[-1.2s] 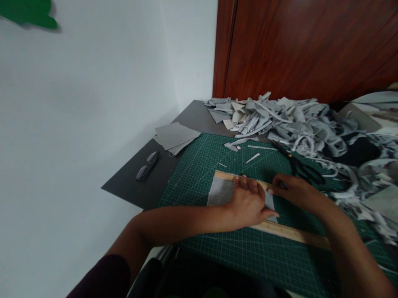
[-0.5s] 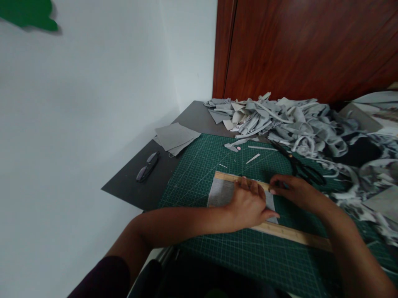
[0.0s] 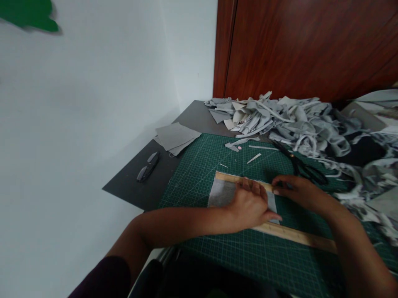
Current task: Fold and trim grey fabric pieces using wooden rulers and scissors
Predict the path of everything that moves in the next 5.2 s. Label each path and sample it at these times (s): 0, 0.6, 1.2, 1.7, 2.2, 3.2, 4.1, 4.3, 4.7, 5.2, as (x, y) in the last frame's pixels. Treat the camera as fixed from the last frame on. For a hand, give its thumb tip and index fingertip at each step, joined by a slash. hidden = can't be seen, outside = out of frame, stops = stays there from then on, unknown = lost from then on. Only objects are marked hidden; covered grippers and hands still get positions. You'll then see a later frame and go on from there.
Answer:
grey fabric piece: (232, 198) (232, 198) (233, 197) (241, 201) (241, 201) (241, 201) (241, 201) (241, 201) (241, 201) (245, 205)
wooden ruler: (266, 187) (265, 186) (266, 186) (268, 188) (269, 188) (269, 187) (265, 179) (264, 177) stops
wooden ruler: (271, 228) (271, 228) (271, 228) (274, 229) (265, 226) (266, 226) (265, 226) (266, 225) (264, 224) (263, 223)
left hand: (281, 217)/(259, 187) (281, 217)/(259, 186) (278, 211)/(260, 189) (268, 203)/(258, 198) (246, 185)/(251, 193) (254, 186)/(254, 192) (250, 177)/(248, 176) (248, 174)/(245, 172) (252, 177)/(250, 176) (255, 191)/(251, 193)
right hand: (274, 190)/(272, 189) (273, 189)/(273, 190) (269, 192)/(273, 193) (270, 221)/(278, 220) (259, 224)/(269, 224) (263, 228)/(270, 223) (264, 227)/(266, 224) stops

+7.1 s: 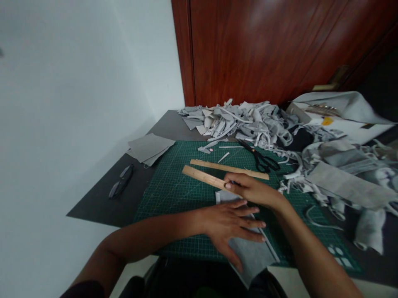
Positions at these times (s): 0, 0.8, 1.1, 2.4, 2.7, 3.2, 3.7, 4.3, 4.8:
grey fabric piece: (248, 240) (242, 252) (242, 253) (228, 240) (230, 240) (227, 226) (220, 220) (210, 219) (214, 220)
wooden ruler: (226, 185) (214, 208) (215, 210) (208, 191) (200, 211) (216, 203) (223, 192) (219, 195) (224, 192)
left hand: (238, 266)/(263, 238) (235, 255)/(238, 237) (231, 250)/(234, 240) (228, 250)/(235, 223) (229, 251)/(231, 228) (224, 243)/(225, 208) (212, 233)/(210, 197) (195, 230)/(194, 200) (194, 199)/(191, 203)
right hand: (225, 186)/(230, 192) (208, 206)/(215, 213) (203, 217)/(212, 214) (215, 197)/(218, 199) (206, 206)/(211, 209) (210, 193)/(217, 199) (229, 202)/(233, 193) (219, 201)/(222, 196) (230, 202)/(227, 195)

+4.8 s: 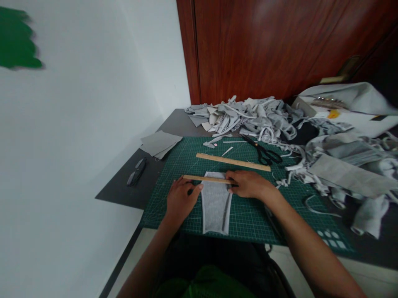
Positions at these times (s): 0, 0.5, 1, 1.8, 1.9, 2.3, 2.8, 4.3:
wooden ruler: (226, 181) (230, 185) (222, 180) (225, 187) (225, 187) (232, 184) (236, 182) (244, 188)
left hand: (199, 187)/(196, 191) (227, 215)/(230, 193) (218, 200)/(218, 183) (218, 200)/(221, 186) (216, 199)/(219, 186) (209, 193)/(210, 184) (211, 189)/(205, 185) (204, 186)/(205, 185)
right hand: (231, 190)/(229, 184) (227, 187)/(225, 182) (260, 192)/(264, 185) (216, 196)/(215, 180) (218, 194)/(217, 183) (231, 186)/(231, 179) (223, 188)/(226, 186) (229, 188)/(230, 187)

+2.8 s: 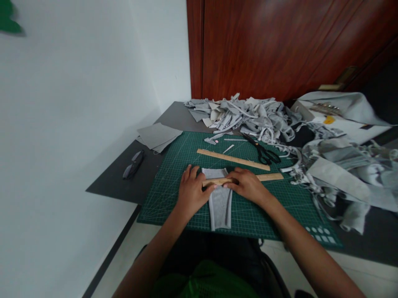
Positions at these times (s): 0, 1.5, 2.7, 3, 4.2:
grey fabric piece: (220, 200) (215, 199) (208, 202) (210, 203) (220, 221)
wooden ruler: (238, 180) (245, 185) (224, 179) (225, 179) (226, 190)
left hand: (212, 186)/(206, 181) (205, 182)/(206, 182) (193, 182)/(192, 184) (202, 186)/(211, 182) (227, 201)/(222, 187)
right hand: (224, 184)/(227, 183) (230, 185)/(231, 184) (220, 186)/(227, 181) (222, 184)/(219, 177) (231, 191)/(233, 189)

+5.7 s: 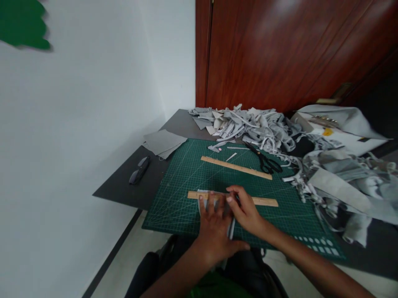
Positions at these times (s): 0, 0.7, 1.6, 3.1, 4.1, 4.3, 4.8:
grey fabric piece: (231, 226) (218, 220) stops
right hand: (228, 196)/(224, 191) (214, 168)/(217, 172) (217, 172)/(216, 169) (216, 171)/(216, 169) (216, 170)/(216, 168) (217, 166)/(216, 167) (217, 166)/(220, 166)

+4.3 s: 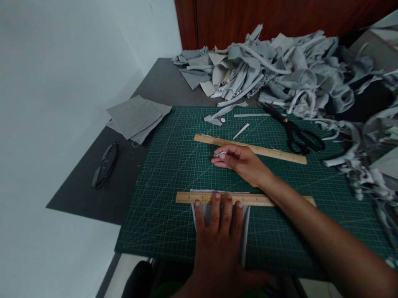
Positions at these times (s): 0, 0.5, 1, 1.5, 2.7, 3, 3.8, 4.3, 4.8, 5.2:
light blue tailor's chalk: (222, 155) (221, 154) (218, 158) (215, 162) (190, 193) (190, 194) (208, 194) (213, 192) (203, 195) (201, 194)
right hand: (217, 156)/(216, 155) (217, 157)/(222, 153) (217, 158)/(217, 155) (211, 164)/(214, 157) (195, 193)/(190, 197) (195, 195)/(190, 199) (219, 194)/(216, 205) (219, 190)/(211, 195) (210, 192)/(199, 194) (209, 193)/(201, 199)

